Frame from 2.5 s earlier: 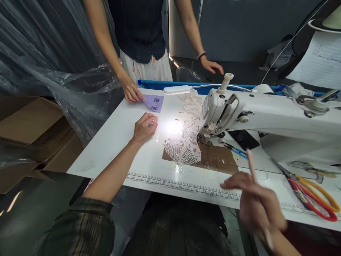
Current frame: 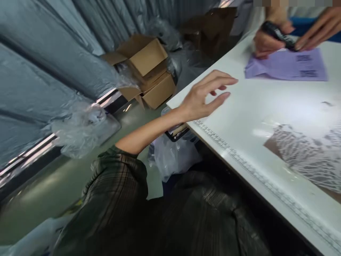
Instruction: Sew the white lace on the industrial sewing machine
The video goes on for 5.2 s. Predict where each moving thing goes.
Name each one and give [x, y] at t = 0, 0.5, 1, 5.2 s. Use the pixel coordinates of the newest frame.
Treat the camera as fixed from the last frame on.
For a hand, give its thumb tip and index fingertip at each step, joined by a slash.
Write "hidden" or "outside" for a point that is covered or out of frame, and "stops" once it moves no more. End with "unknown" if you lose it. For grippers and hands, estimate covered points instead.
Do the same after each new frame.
thin wooden stick tool: hidden hidden [185, 162] [218, 183]
translucent plastic bag: [173, 155] [170, 151] [167, 155] [166, 161]
left hand: [232, 94]/[234, 87] [189, 170]/[189, 163] [186, 197]/[190, 184] unknown

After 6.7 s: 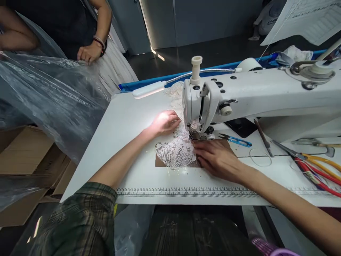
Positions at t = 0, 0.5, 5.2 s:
left hand: [178, 124]/[178, 124] [183, 124]/[183, 124] [185, 126]/[188, 121]
right hand: [202, 158]/[193, 152] [198, 156]/[187, 151] [248, 165]/[234, 150]

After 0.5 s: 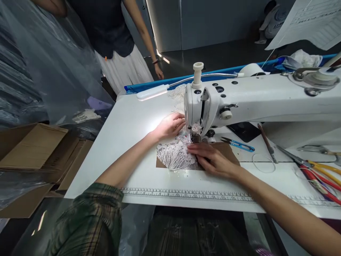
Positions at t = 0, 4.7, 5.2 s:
white lace fabric: [176, 146] [176, 145] [182, 140]
left hand: [185, 126]/[185, 127] [187, 129]/[190, 123] [179, 170]/[183, 160]
right hand: [198, 159]/[187, 153] [248, 170]/[234, 154] unknown

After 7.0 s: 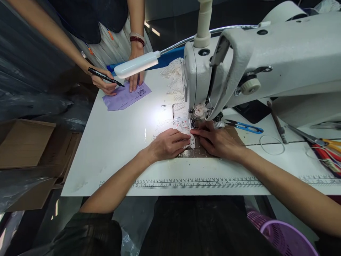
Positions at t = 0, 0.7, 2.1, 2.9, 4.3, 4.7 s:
white lace fabric: [182, 123] [183, 123] [181, 120] [181, 121] [180, 113] [181, 113]
left hand: [186, 146]/[191, 145] [184, 145]/[191, 143] [188, 147]/[189, 136] [188, 147]/[190, 136] [187, 136]/[191, 128] [187, 136]/[191, 129]
right hand: [200, 138]/[192, 132] [202, 143]/[192, 137] [202, 146]/[192, 145] [203, 146]/[192, 145] [202, 141]/[192, 138] [202, 142]/[191, 139]

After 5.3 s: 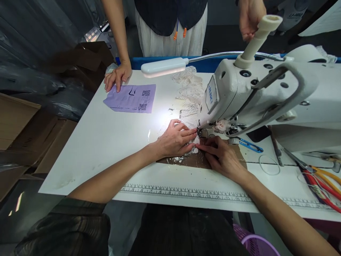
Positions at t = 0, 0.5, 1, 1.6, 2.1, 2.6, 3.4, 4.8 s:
blue thread snips: [249, 145] [249, 145] [249, 145] [249, 145] [249, 145] [249, 145] [249, 145] [226, 150]
right hand: [207, 153]/[195, 146] [207, 153]/[196, 146] [207, 152]/[196, 144] [211, 148]/[204, 138] [212, 146]/[206, 142] [205, 152]/[196, 145] [212, 149]/[201, 143] [220, 150]/[219, 146]

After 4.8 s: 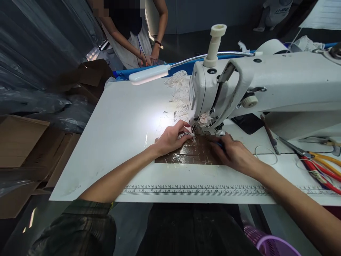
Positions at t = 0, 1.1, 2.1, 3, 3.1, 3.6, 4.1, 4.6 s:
blue thread snips: [220, 144] hidden [233, 132] stops
left hand: [192, 137]/[190, 131] [189, 135]/[186, 118] [189, 143]/[190, 141] [189, 140]/[192, 140] [189, 141]/[192, 140] [190, 138]/[192, 138] [190, 140]/[189, 142] [190, 141]/[189, 142]
right hand: [213, 144]/[214, 142] [195, 135]/[200, 137] [207, 141]/[201, 140] [208, 138]/[198, 137] [208, 138]/[199, 137] [206, 139]/[198, 134] [202, 143]/[193, 136] [207, 141]/[198, 134]

